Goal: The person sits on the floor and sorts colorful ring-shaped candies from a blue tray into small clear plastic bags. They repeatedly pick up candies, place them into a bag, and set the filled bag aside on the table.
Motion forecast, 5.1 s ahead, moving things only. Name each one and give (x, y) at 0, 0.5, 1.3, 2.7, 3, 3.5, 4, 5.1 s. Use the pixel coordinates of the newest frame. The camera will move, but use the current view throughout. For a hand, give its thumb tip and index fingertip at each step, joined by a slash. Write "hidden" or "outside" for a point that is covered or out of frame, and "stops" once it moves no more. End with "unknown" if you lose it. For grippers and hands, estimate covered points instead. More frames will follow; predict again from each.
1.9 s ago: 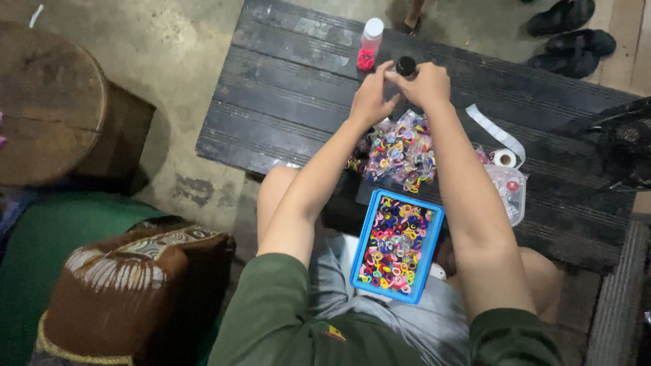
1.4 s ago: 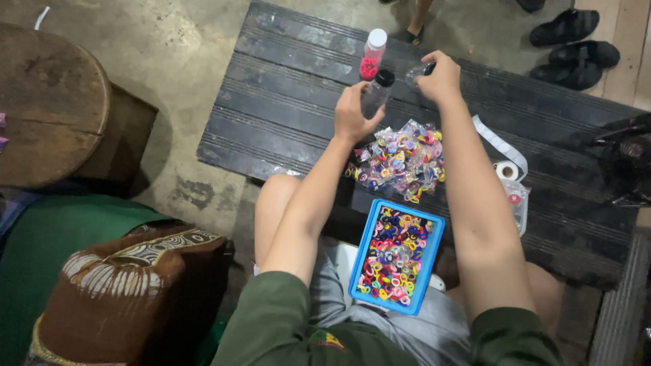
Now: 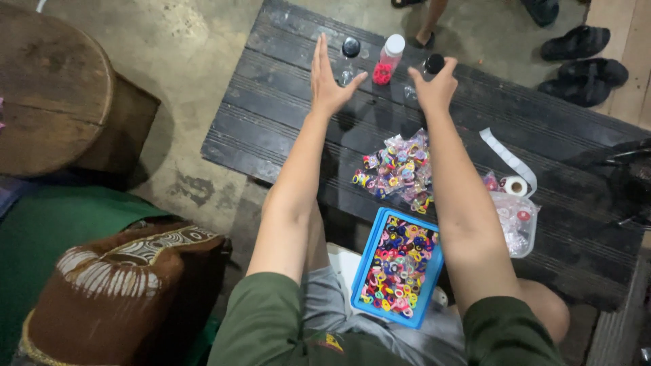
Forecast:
clear bottle with black cap: (423, 76) (445, 122) stops
left hand: (364, 74)/(323, 35) (369, 85)/(335, 52) (427, 242)/(435, 162) outside outside/(453, 342) outside/(467, 341) (408, 264)/(419, 248) (417, 279)/(426, 259)
right hand: (411, 69)/(440, 63) (418, 88)/(461, 63) (416, 207)/(434, 163) outside/(451, 324) outside/(437, 328) outside/(460, 333) (410, 273)/(419, 255) (421, 277)/(426, 270)

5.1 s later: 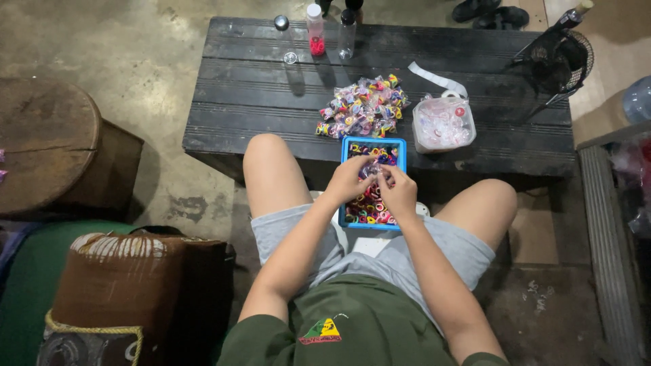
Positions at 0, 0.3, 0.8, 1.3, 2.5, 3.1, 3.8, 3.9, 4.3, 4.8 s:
left hand: (375, 177)/(376, 157) (377, 180)/(381, 160) (371, 170)/(371, 157) (371, 164)/(370, 154) (382, 170)/(377, 155) (376, 172)/(377, 157) (381, 174)/(380, 152) (382, 176)/(381, 153) (376, 171)/(366, 136) (375, 178)/(375, 164)

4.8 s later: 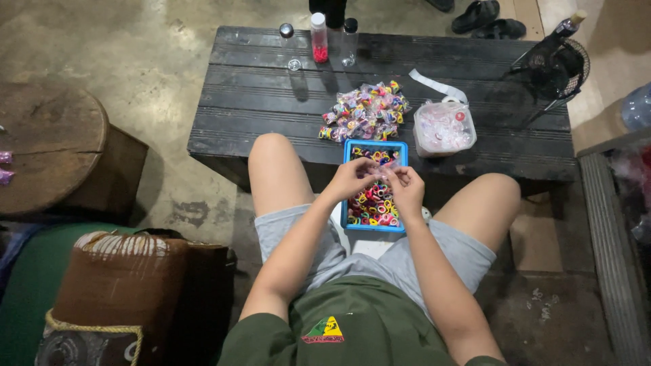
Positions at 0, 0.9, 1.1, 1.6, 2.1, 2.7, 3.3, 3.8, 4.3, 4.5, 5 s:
left hand: (378, 178)/(379, 164) (383, 167)/(382, 147) (381, 165)/(379, 147) (383, 174)/(384, 166) (382, 169)/(383, 163) (377, 163)/(376, 157) (386, 171)/(382, 167) (384, 166)/(383, 163) (388, 171)/(388, 166) (389, 170)/(389, 164) (390, 177)/(389, 168)
right hand: (389, 171)/(393, 171) (399, 162)/(404, 162) (396, 163)/(406, 162) (382, 168)/(384, 171) (384, 172)/(384, 165) (390, 169)/(394, 159) (393, 175)/(395, 166) (392, 173)/(398, 166) (394, 175)/(400, 167) (395, 175)/(400, 167) (395, 184)/(395, 174)

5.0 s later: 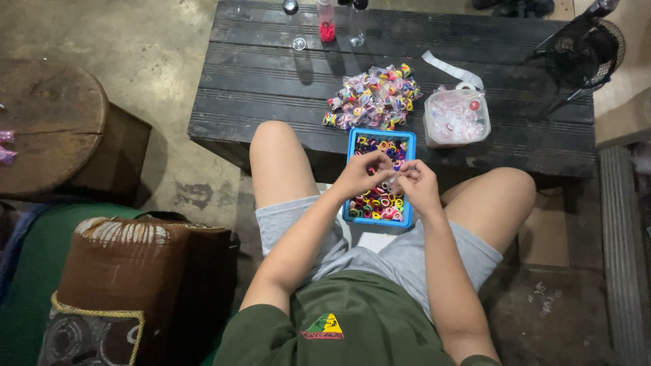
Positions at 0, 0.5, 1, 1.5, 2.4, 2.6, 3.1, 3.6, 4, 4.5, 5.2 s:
small clear plastic bag: (394, 177) (394, 173) (389, 167) (395, 172) (391, 176) (391, 175) (389, 172) (386, 170) (384, 168) (370, 159) (370, 163)
left hand: (395, 173)/(394, 164) (390, 167)/(387, 160) (384, 156)/(384, 150) (393, 186)/(402, 153) (393, 188)/(396, 166) (393, 186)/(395, 165) (391, 184)/(393, 165) (389, 179)/(394, 164) (389, 176)/(393, 161) (383, 166)/(379, 151) (380, 171)/(378, 156)
right hand: (400, 179)/(400, 169) (405, 172)/(403, 165) (398, 170)/(401, 157) (402, 172)/(403, 160) (397, 175)/(401, 170) (399, 172)/(403, 169) (397, 163)/(400, 165) (389, 170)/(394, 166) (384, 167)/(386, 164) (392, 170)/(393, 165) (381, 188)/(382, 185)

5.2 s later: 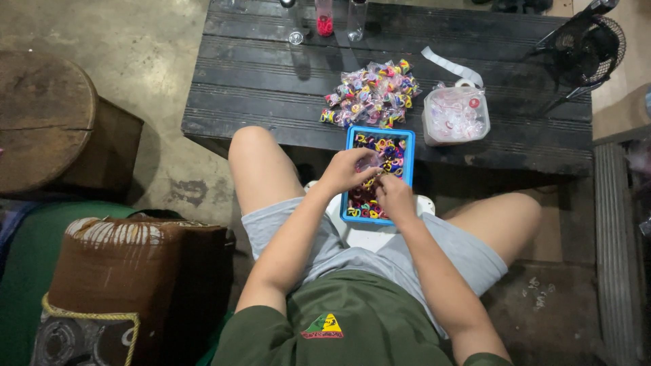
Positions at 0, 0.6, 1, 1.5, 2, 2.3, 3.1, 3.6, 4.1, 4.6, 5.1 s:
left hand: (378, 171)/(376, 155) (380, 172)/(379, 157) (379, 179)/(379, 162) (383, 182)/(386, 166) (384, 182)/(387, 165) (383, 173)/(378, 161) (385, 174)/(381, 162) (381, 174)/(379, 159) (387, 172)/(385, 158) (391, 173)/(389, 159) (393, 174)/(392, 158)
right hand: (379, 187)/(380, 184) (384, 180)/(388, 173) (393, 168)/(400, 164) (387, 168)/(393, 164) (392, 169)/(391, 173) (393, 170)/(396, 173) (381, 188)/(382, 183) (378, 186)/(380, 180) (404, 157)/(411, 156) (398, 160)/(406, 158) (396, 156)/(403, 161)

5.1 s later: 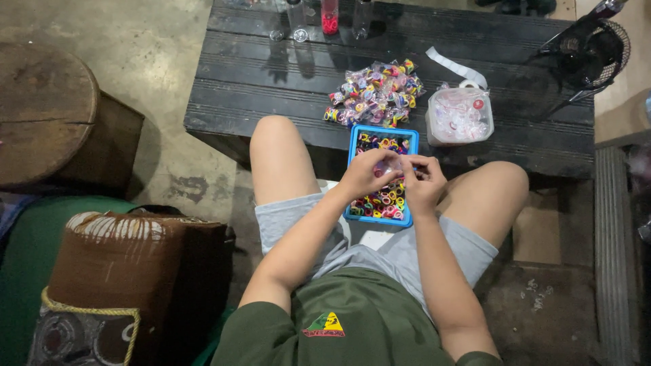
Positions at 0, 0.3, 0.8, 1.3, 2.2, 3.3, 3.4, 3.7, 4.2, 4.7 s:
left hand: (400, 174)/(399, 157) (398, 170)/(397, 154) (394, 173)/(396, 157) (393, 174)/(397, 156) (391, 184)/(389, 168) (388, 175)/(386, 160) (389, 175)/(386, 160) (390, 176)/(390, 163) (390, 175)/(392, 162) (392, 173)/(398, 149)
right hand: (404, 156)/(410, 160) (401, 156)/(401, 160) (395, 161)/(397, 164) (388, 170)/(393, 169) (387, 189)/(386, 183) (395, 175)/(395, 170) (399, 168)/(401, 164) (402, 160)/(408, 159) (394, 163)/(395, 165) (396, 161)/(398, 163)

